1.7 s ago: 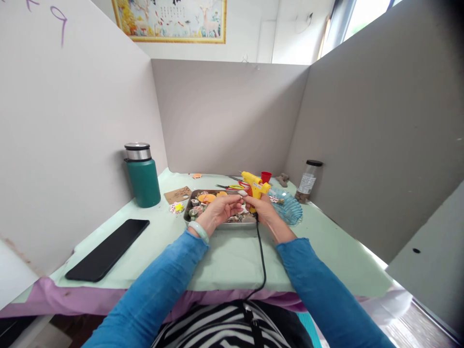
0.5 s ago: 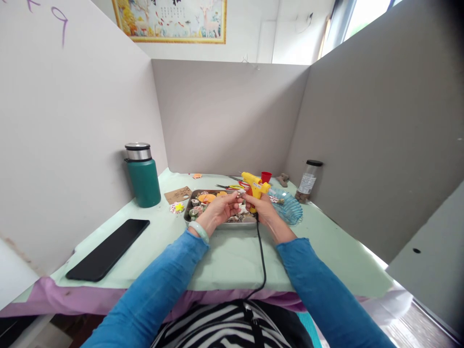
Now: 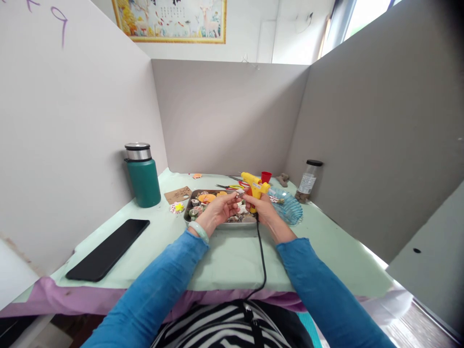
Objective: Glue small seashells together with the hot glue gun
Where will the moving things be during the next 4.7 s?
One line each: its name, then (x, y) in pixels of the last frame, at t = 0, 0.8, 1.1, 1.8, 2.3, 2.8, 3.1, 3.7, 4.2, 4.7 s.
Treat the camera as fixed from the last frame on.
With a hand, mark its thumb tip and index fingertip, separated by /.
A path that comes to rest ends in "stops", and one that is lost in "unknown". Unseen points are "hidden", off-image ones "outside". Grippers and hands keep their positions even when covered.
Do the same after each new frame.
left hand: (237, 193)/(239, 195) (240, 195)/(242, 195) (240, 194)/(242, 195) (241, 197)/(240, 196) (241, 195)/(241, 194) (240, 194)/(240, 194) (240, 194)/(239, 193) (243, 195)/(242, 196) (243, 197)/(242, 195) (244, 201)/(243, 196)

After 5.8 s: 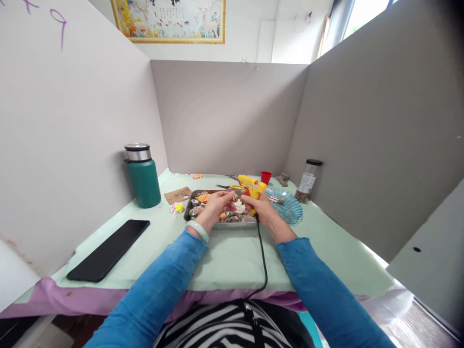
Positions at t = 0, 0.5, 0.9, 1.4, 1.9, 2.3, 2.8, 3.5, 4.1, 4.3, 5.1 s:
left hand: (236, 193)/(234, 196) (238, 195)/(235, 199) (238, 194)/(237, 200) (243, 198)/(241, 199) (241, 199)/(240, 200) (240, 200)/(241, 202) (240, 198)/(239, 200) stops

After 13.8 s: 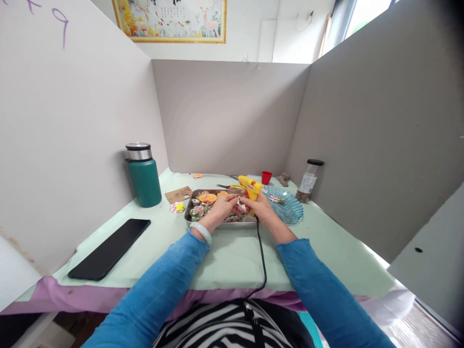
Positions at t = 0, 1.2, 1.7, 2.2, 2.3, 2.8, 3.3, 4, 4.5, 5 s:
yellow hot glue gun: (252, 188) hidden hidden (283, 172) (297, 183) (325, 195) (318, 195) (256, 171) (237, 173) (241, 173)
small pale seashell piece: (239, 199) (271, 198) (279, 214) (287, 230) (287, 230) (293, 225) (287, 193) hidden hidden hidden
left hand: (242, 200)/(248, 198) (267, 201)/(271, 198) (288, 199)/(289, 201) (286, 183)/(285, 187) (278, 194)/(277, 198) (288, 224)/(288, 226) (259, 192)/(258, 195) (262, 194)/(263, 189) (247, 188)/(244, 190) (248, 186)/(245, 188)

